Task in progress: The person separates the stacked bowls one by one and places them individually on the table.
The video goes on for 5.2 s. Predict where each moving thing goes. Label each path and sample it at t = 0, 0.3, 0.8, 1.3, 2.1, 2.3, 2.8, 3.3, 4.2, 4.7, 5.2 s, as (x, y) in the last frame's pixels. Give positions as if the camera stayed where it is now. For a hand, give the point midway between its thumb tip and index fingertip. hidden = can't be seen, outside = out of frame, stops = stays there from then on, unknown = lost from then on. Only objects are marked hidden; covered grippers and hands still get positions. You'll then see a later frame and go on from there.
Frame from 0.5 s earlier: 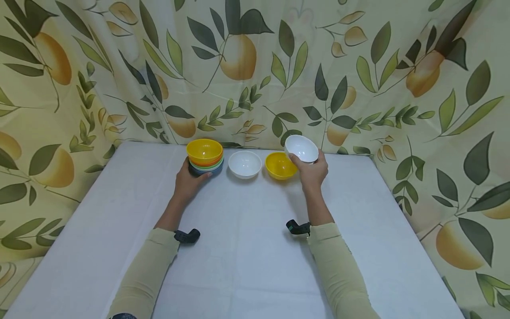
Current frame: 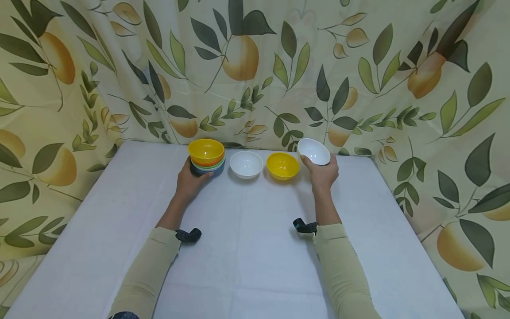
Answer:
white bowl: (314, 152) (316, 154) (318, 160) (317, 164) (318, 166) stops
right hand: (323, 153) (326, 156) (328, 162) (328, 168) (329, 172) (329, 173) (321, 155) (270, 151) (219, 150) (214, 150) (213, 151)

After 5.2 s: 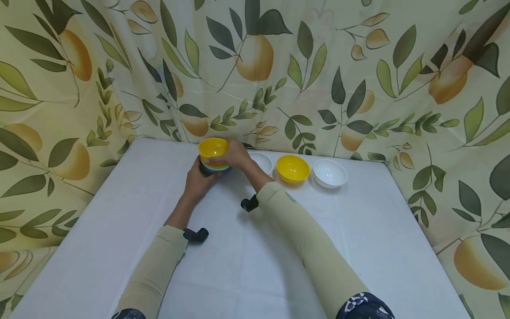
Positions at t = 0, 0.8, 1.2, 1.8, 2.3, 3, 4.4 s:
yellow bowl: (214, 149) (213, 147) (213, 143) (217, 145) (221, 152) (228, 173) (230, 193)
right hand: (223, 151) (222, 148) (222, 143) (226, 144) (231, 153) (238, 173) (241, 191)

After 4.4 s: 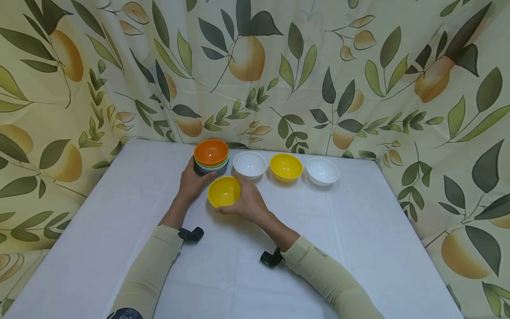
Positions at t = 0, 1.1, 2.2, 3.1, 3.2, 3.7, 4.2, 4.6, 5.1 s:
right hand: (235, 190) (238, 191) (239, 191) (231, 150) (230, 148) (222, 155) (221, 155) (223, 154) (223, 148)

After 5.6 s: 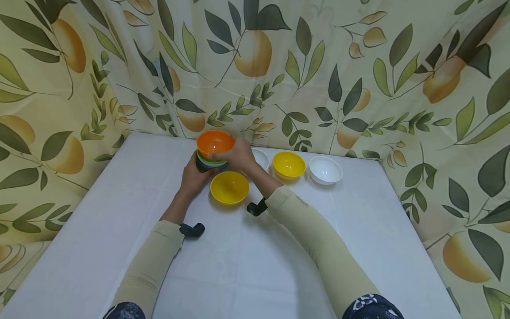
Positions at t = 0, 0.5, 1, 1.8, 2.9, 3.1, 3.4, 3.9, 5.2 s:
orange bowl: (215, 144) (218, 149) (228, 157) (240, 169) (261, 179) (263, 181) (269, 185) (272, 191) (274, 195)
right hand: (227, 145) (232, 149) (240, 158) (253, 169) (273, 179) (275, 181) (280, 185) (283, 190) (284, 194)

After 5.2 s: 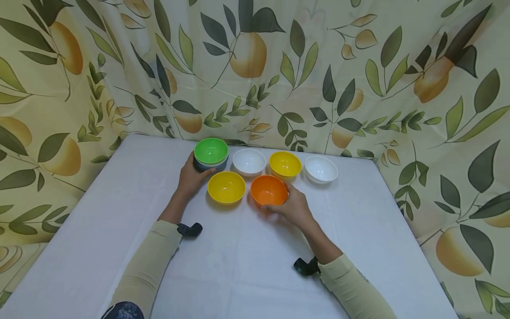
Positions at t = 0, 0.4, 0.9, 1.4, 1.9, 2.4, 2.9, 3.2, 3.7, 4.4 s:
orange bowl: (269, 191) (269, 192) (258, 196) stops
right hand: (280, 193) (280, 194) (285, 188) (264, 176) (242, 156) (229, 146) (221, 153) stops

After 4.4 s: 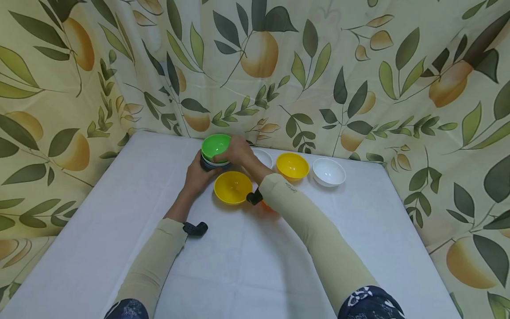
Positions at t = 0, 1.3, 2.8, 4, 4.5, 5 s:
green bowl: (217, 147) (229, 155) (279, 183) (313, 192) (316, 198) (317, 199)
right hand: (228, 153) (242, 160) (292, 185) (323, 195) (326, 203) (326, 205)

